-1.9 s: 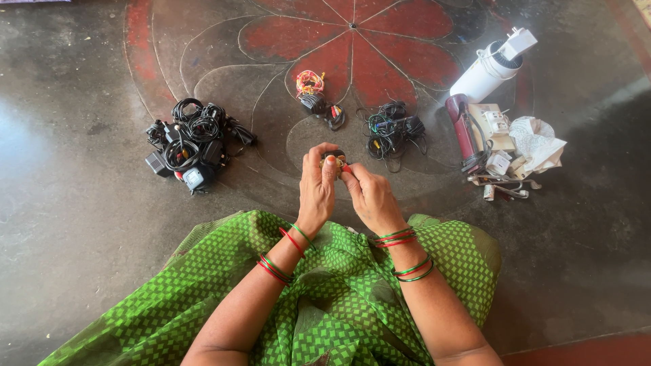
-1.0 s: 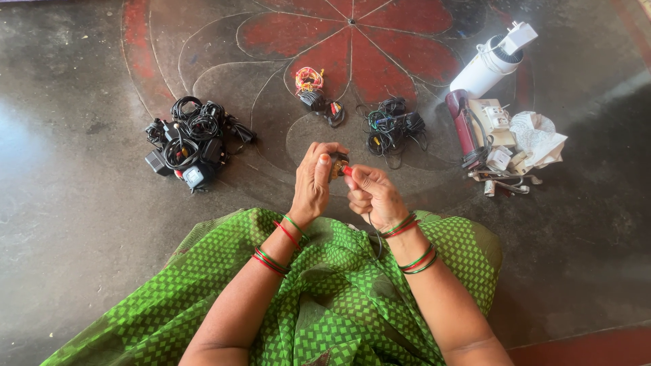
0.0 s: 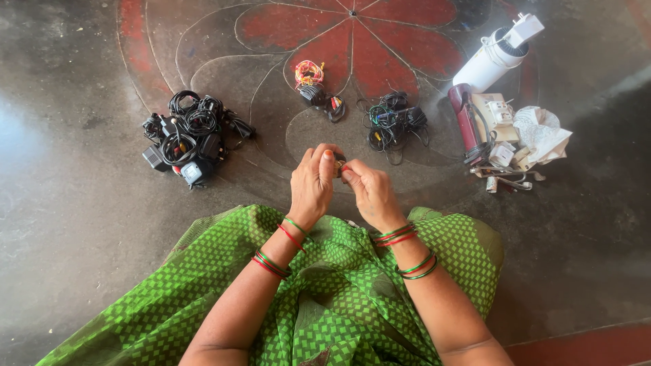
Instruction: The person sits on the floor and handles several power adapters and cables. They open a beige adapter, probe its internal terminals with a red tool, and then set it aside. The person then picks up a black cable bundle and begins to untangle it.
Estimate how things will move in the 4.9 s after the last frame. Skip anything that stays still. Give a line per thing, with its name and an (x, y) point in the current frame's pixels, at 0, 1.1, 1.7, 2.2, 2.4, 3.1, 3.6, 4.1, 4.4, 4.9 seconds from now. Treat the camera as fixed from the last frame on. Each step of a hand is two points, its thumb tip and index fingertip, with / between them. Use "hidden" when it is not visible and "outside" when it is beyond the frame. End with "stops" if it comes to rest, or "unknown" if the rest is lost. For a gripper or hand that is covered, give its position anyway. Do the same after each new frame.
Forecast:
opened power adapter with yellow transformer: (337, 163) (339, 178) (334, 196) (350, 216) (327, 183) (333, 185) (334, 188) (335, 192) (335, 198) (336, 192)
thin cable with red plug: (345, 169) (348, 178) (346, 189) (366, 169) (363, 175) (345, 186) (344, 183) (347, 185) (348, 190) (356, 183)
left hand: (327, 151)/(338, 153) (335, 162)/(339, 166) (333, 170)/(344, 191) (347, 184)/(365, 217) (307, 156)/(338, 176) (317, 161)/(340, 175) (321, 162)/(340, 175) (323, 166)/(338, 181) (327, 172)/(345, 191) (321, 164)/(345, 182)
right hand: (344, 170)/(344, 172) (348, 180)/(358, 180) (349, 192)/(356, 189) (368, 172)/(367, 173) (365, 178)/(365, 183) (344, 189)/(354, 191) (343, 188)/(355, 187) (344, 188)/(360, 188) (347, 193)/(356, 191) (357, 184)/(365, 189)

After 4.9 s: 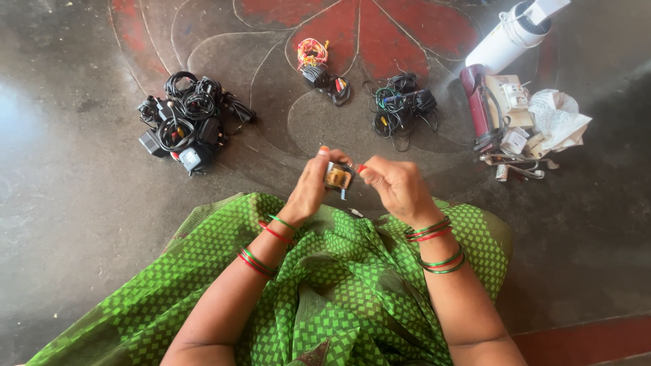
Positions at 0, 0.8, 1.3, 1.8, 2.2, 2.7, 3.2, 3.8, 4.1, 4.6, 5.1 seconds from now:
thin cable with red plug: (360, 169) (351, 176) (350, 180) (349, 175) (351, 177) (348, 180) (363, 167) (367, 165) (357, 171) (365, 159) (366, 154)
left hand: (323, 148)/(348, 166) (327, 152)/(347, 166) (332, 157)/(350, 179) (326, 154)/(342, 162) (329, 155)/(345, 162) (330, 156)/(344, 172) (333, 156)/(353, 173) (320, 149)/(349, 168) (329, 154)/(349, 165) (324, 147)/(347, 162) (314, 144)/(338, 153)
right hand: (361, 170)/(369, 175) (348, 180)/(368, 183) (349, 183)/(361, 181) (348, 178)/(362, 180) (351, 181)/(364, 181) (348, 183)/(364, 184) (362, 170)/(367, 171) (361, 173)/(360, 163) (350, 179)/(348, 168) (358, 163)/(362, 158) (357, 161)/(361, 154)

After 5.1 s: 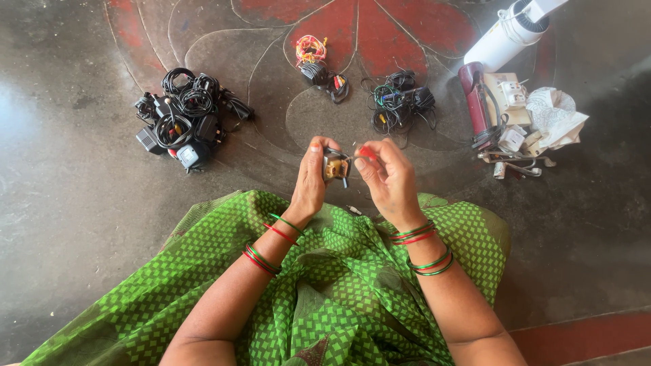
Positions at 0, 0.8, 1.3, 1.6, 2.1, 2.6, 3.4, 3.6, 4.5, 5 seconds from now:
opened power adapter with yellow transformer: (336, 167) (331, 157) (331, 158) (333, 160) (332, 159) (334, 163) (334, 160) (331, 159) (323, 153) (324, 154)
thin cable with red plug: (366, 153) (346, 165) (345, 166) (351, 161) (342, 169) (347, 164) (343, 170) (349, 162) (336, 167) (339, 168)
left hand: (314, 142)/(338, 152) (306, 139)/(328, 144) (308, 142)/(325, 144) (313, 143)/(323, 143) (307, 141)/(326, 148) (309, 143)/(334, 153) (310, 145)/(327, 151) (306, 141)/(330, 150) (305, 149)/(311, 139) (312, 145)/(316, 135)
right hand: (357, 159)/(361, 153) (347, 167)/(347, 157) (348, 168)/(346, 158) (352, 162)/(351, 154) (344, 170)/(343, 162) (349, 165)/(346, 157) (345, 170)/(343, 163) (350, 164)/(349, 157) (336, 174)/(344, 174) (342, 174)/(347, 172)

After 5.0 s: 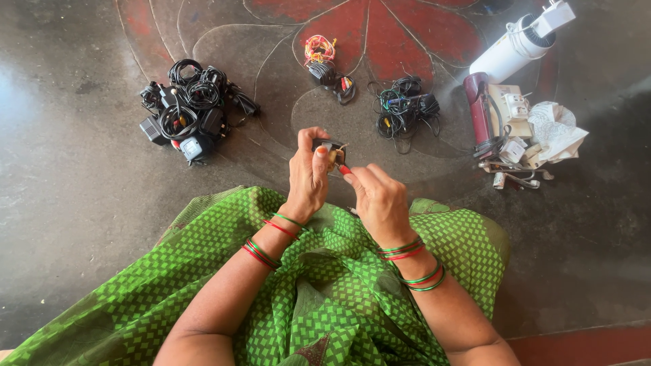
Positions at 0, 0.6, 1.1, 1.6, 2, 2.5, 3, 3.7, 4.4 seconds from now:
opened power adapter with yellow transformer: (331, 155) (321, 153) (326, 154) (326, 155) (328, 156) (329, 157) (316, 145) (322, 149) (342, 166)
thin cable with red plug: (345, 170) (335, 171) (338, 174) (343, 173) (341, 173) (338, 170) (363, 147) (364, 148) hidden
left hand: (320, 145)/(323, 136) (295, 138)/(319, 139) (298, 138)/(323, 139) (300, 141)/(321, 142) (303, 142)/(322, 141) (306, 147)/(323, 141) (287, 132)/(319, 133) (296, 131)/(326, 139) (324, 143)/(344, 153)
right hand: (347, 176)/(352, 175) (338, 177)/(340, 179) (338, 179)/(345, 176) (343, 178)/(350, 175) (341, 180)/(347, 177) (337, 177)/(343, 177) (365, 153)/(369, 153) (367, 155)/(370, 151) (357, 159)/(359, 152)

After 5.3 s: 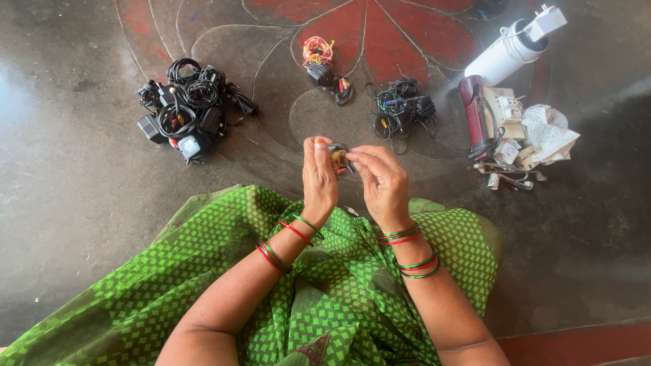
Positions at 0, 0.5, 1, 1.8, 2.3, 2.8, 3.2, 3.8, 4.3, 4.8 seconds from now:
opened power adapter with yellow transformer: (339, 159) (329, 154) (330, 153) (346, 155) (363, 153) (355, 158) (351, 160) (289, 133) (269, 147) (228, 149)
left hand: (319, 142)/(331, 145) (311, 143)/(318, 145) (304, 139)/(325, 140) (327, 148)/(341, 134) (349, 148)/(355, 137) (344, 143)/(357, 141) (347, 151)/(355, 144) (275, 133)/(284, 125) (264, 133)/(260, 132) (238, 152)/(219, 139)
right hand: (355, 161)/(351, 153) (347, 175)/(333, 150) (348, 165)/(350, 148) (361, 157)/(366, 157) (387, 147)/(385, 146) (376, 157)/(379, 152) (370, 158)/(375, 154) (343, 169)/(347, 167) (346, 180)/(347, 175) (345, 177)/(347, 172)

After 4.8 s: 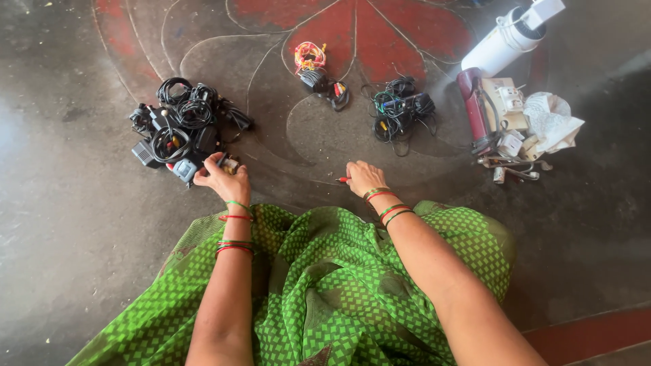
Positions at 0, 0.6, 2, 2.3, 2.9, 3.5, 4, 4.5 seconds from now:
thin cable with red plug: (343, 180) (338, 193) stops
tangled black cable bundle: (394, 111) (394, 111) (384, 123) (369, 144) (410, 182) (391, 190) (403, 191) (390, 204)
left hand: (238, 166)/(217, 155) (412, 265)/(427, 246) outside outside (339, 162)/(332, 143) (336, 151)/(328, 152) (342, 154)/(323, 161) (320, 163)/(320, 149)
right hand: (349, 182)/(350, 177) (366, 154)/(367, 146) (370, 151)/(383, 127) (365, 135)/(374, 124) (384, 132)/(374, 119) (366, 167)/(357, 138) (350, 155)/(357, 135) (344, 167)/(347, 145)

